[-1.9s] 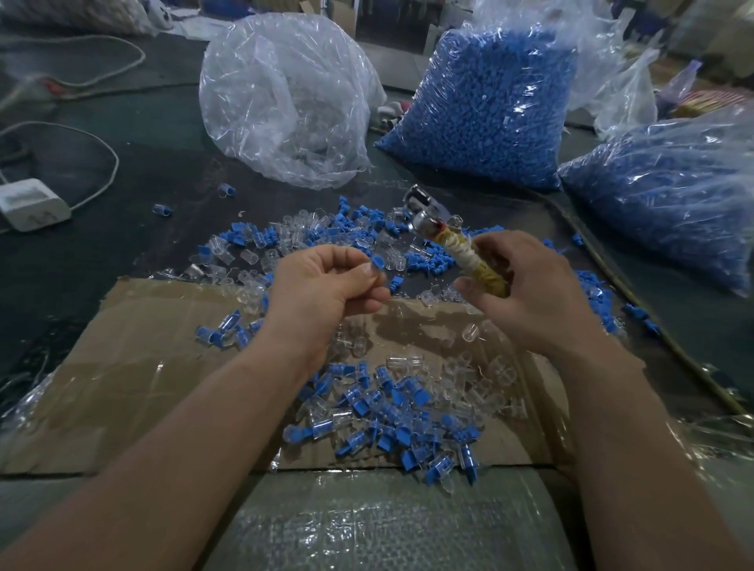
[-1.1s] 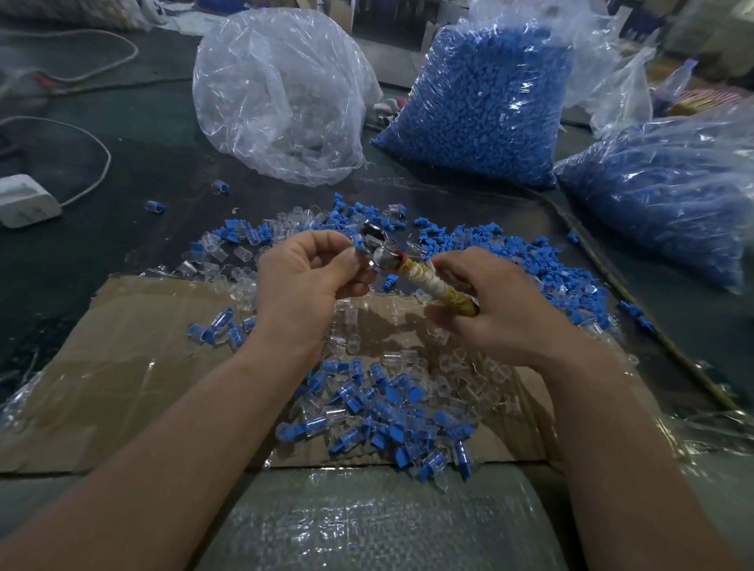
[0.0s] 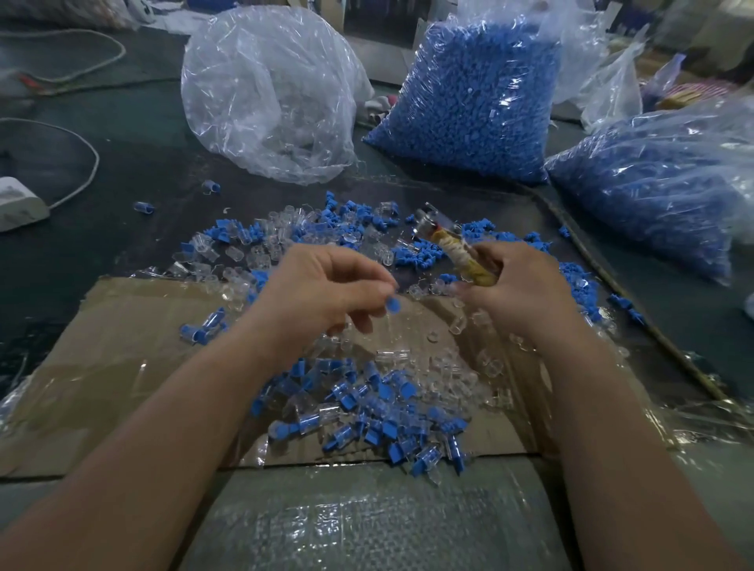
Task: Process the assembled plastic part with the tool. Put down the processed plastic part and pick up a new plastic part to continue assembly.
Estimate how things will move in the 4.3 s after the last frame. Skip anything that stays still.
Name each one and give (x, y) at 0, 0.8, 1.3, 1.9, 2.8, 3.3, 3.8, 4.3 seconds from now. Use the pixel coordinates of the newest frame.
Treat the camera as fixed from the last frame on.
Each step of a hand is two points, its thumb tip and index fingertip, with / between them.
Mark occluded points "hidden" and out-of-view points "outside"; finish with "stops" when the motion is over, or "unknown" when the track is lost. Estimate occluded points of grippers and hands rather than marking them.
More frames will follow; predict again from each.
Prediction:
pliers with yellow and red handles: (462, 253) (478, 289) (464, 288) (491, 294) stops
blue and clear plastic part: hidden (384, 280) (384, 280) (378, 285) (368, 286) (377, 284) (378, 287) (386, 264)
left hand: (392, 295)/(394, 296) (346, 249)/(348, 256) (343, 245)/(345, 253) (350, 250)/(352, 256) (347, 248)/(349, 256) (347, 248)/(349, 256) (348, 252)/(352, 258) (381, 281)/(377, 277)
right hand: (443, 283)/(459, 259) (462, 307)/(485, 294) (456, 262)/(475, 245) (390, 285)/(366, 266) (365, 288)/(352, 275) (372, 286)/(357, 266) (367, 288)/(363, 283) (377, 268)/(375, 253)

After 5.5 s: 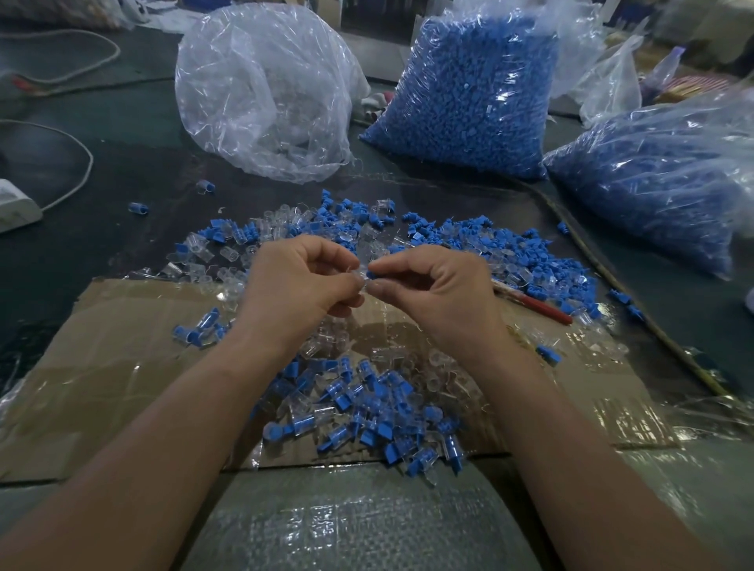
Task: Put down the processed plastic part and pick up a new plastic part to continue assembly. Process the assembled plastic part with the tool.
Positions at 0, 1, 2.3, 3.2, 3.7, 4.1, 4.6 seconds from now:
blue and clear plastic part: (366, 276) (375, 276) (380, 287) (375, 279) (375, 278) (376, 283) (371, 271)
left hand: (364, 279)/(357, 268) (373, 284)/(372, 272) (379, 291)/(376, 283) (371, 284)/(371, 279) (374, 290)/(373, 281) (373, 293)/(374, 284) (368, 281)/(366, 276)
right hand: (361, 287)/(360, 259) (372, 280)/(370, 257) (367, 303)/(367, 270) (374, 286)/(362, 266) (371, 293)/(365, 251) (372, 296)/(368, 255) (471, 288)/(495, 255)

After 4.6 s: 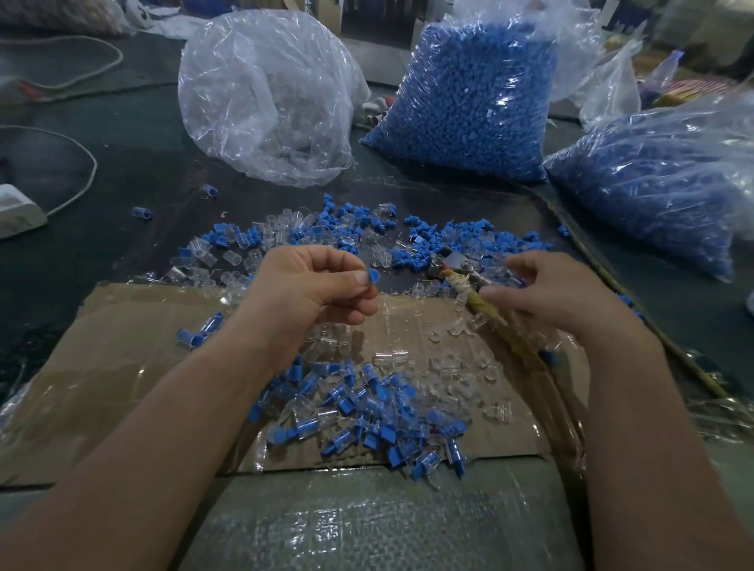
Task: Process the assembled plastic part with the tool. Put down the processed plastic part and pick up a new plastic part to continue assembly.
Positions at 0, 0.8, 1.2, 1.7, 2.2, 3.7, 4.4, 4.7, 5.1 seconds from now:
pliers with yellow and red handles: (478, 297) (480, 272) (448, 242) (408, 271) (411, 275) (487, 261) (481, 300) (477, 298) (502, 300)
blue and clear plastic part: (373, 276) (370, 273) (356, 257) (340, 241) (344, 244) (413, 376) hidden hidden hidden
left hand: (370, 285)/(369, 280) (366, 284)/(367, 278) (353, 264)/(353, 260) (338, 248)/(340, 242) (340, 253)/(343, 248) (424, 370)/(422, 361) (333, 238)/(334, 251) (349, 276)/(350, 274) (359, 293)/(352, 291)
right hand: (472, 292)/(496, 259) (488, 303)/(497, 249) (440, 267)/(452, 230) (407, 297)/(411, 249) (403, 303)/(402, 265) (465, 286)/(493, 263) (472, 289)/(489, 298) (476, 287)/(489, 295) (482, 252)/(485, 251)

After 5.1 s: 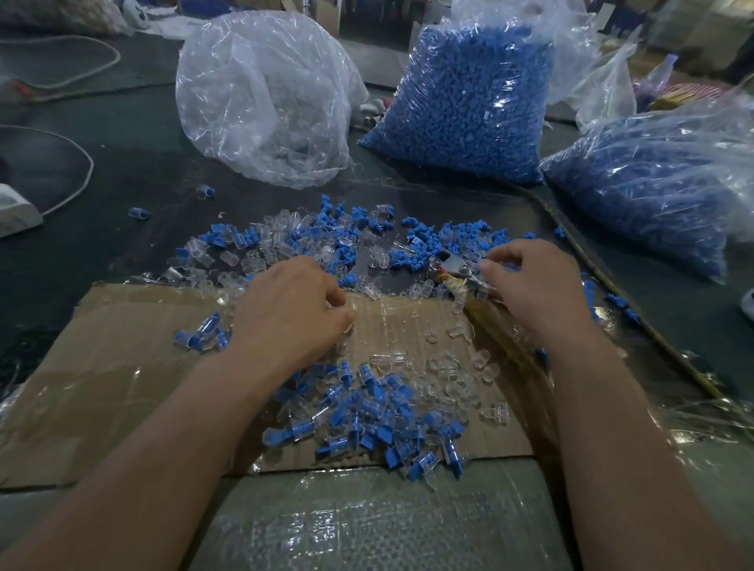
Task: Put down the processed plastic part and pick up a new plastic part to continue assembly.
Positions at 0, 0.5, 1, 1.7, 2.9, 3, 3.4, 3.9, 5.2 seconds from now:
blue and clear plastic part: hidden hidden (351, 281) (378, 274) (370, 273) (369, 270) (372, 272) (376, 282) (377, 283)
left hand: (357, 294)/(349, 292) (344, 262)/(340, 272) (339, 270)/(349, 266) (366, 281)/(378, 278) (369, 277)/(376, 261) (365, 275)/(370, 261) (370, 276)/(370, 266) (373, 290)/(373, 281) (345, 286)/(373, 283)
right hand: (480, 254)/(482, 252) (377, 262)/(378, 263) (342, 272)/(350, 271) (371, 282)/(377, 272) (358, 276)/(375, 287) (355, 278)/(368, 268) (362, 289)/(359, 257) (371, 292)/(367, 249) (371, 294)/(371, 251)

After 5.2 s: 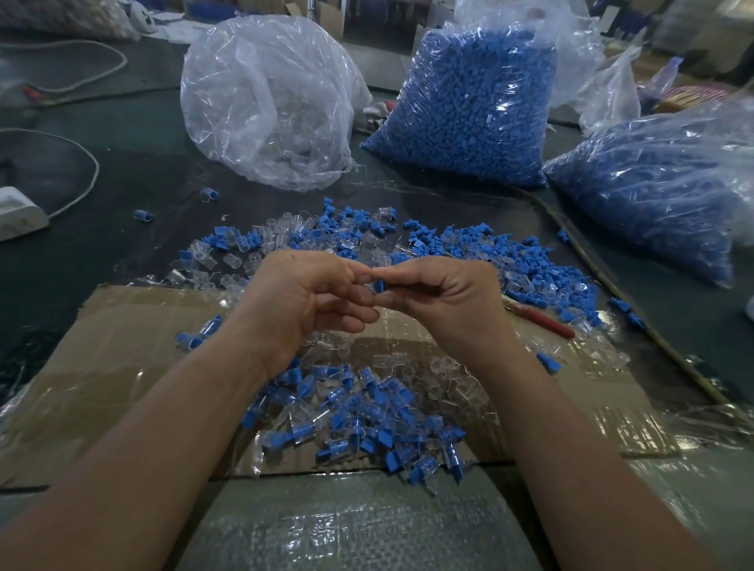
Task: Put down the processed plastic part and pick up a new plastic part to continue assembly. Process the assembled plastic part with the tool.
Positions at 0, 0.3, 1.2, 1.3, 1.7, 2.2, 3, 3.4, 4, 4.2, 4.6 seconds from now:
pliers with yellow and red handles: (511, 306) (511, 306) (483, 308) (482, 308) (483, 290) (490, 232) (410, 273) (409, 277) (406, 275) (440, 255) (486, 268)
blue and clear plastic part: (378, 286) (378, 287) (371, 280) (371, 281) (371, 280) (359, 264) (346, 245) (348, 249) (346, 246) (336, 246) (426, 382)
left hand: (347, 289)/(375, 286) (376, 299)/(378, 290) (371, 291)/(365, 282) (371, 291)/(365, 282) (370, 290)/(368, 284) (357, 273)/(356, 268) (350, 252)/(345, 245) (351, 255)/(349, 248) (347, 254)/(345, 247) (333, 245)/(332, 238) (425, 380)/(427, 368)
right hand: (373, 297)/(373, 254) (374, 298)/(374, 253) (466, 336)/(490, 291) (462, 337)/(487, 293) (482, 312)/(488, 282) (494, 262)/(497, 236) (415, 295)/(413, 263) (411, 300)/(421, 292) (398, 293)/(410, 284) (423, 276)/(441, 259) (464, 288)/(494, 270)

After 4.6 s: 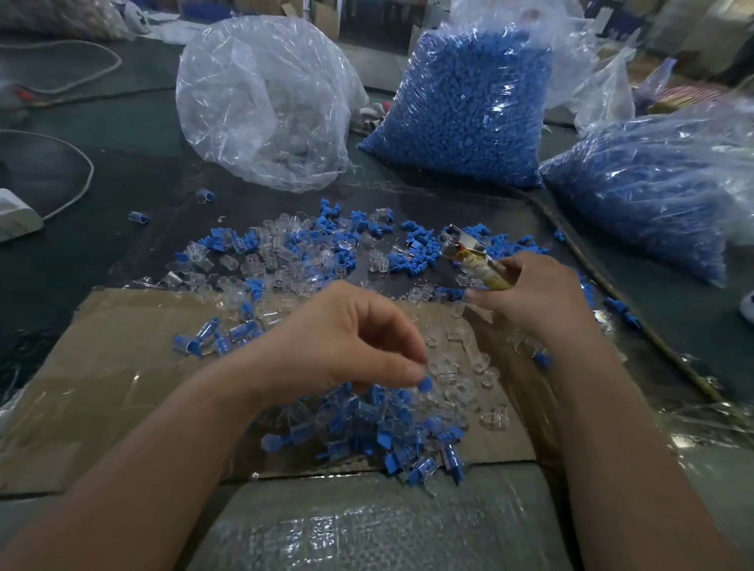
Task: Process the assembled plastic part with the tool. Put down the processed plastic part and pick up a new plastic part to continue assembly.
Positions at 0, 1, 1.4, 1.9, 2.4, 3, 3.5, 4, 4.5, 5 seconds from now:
pliers with yellow and red handles: (483, 268) (482, 289) (473, 272) (512, 294) stops
clear plastic cap: hidden hidden hidden hidden hidden (391, 302) (389, 303) (397, 267) (369, 275) (364, 280)
left hand: (423, 382)/(425, 370) (365, 268)/(362, 273) (344, 246)/(348, 263) (340, 235)/(350, 259) (342, 236)/(354, 259) (352, 246)/(362, 269) (354, 247)/(364, 271) (384, 291)/(381, 265) (374, 284)/(372, 268) (360, 278)/(366, 270)
right hand: (461, 289)/(491, 271) (455, 310)/(495, 289) (460, 267)/(477, 242) (393, 269)/(351, 249) (393, 294)/(375, 274) (395, 305)/(373, 286) (392, 304)/(373, 280) (390, 285)/(401, 267) (372, 297)/(365, 288) (416, 277)/(405, 265)

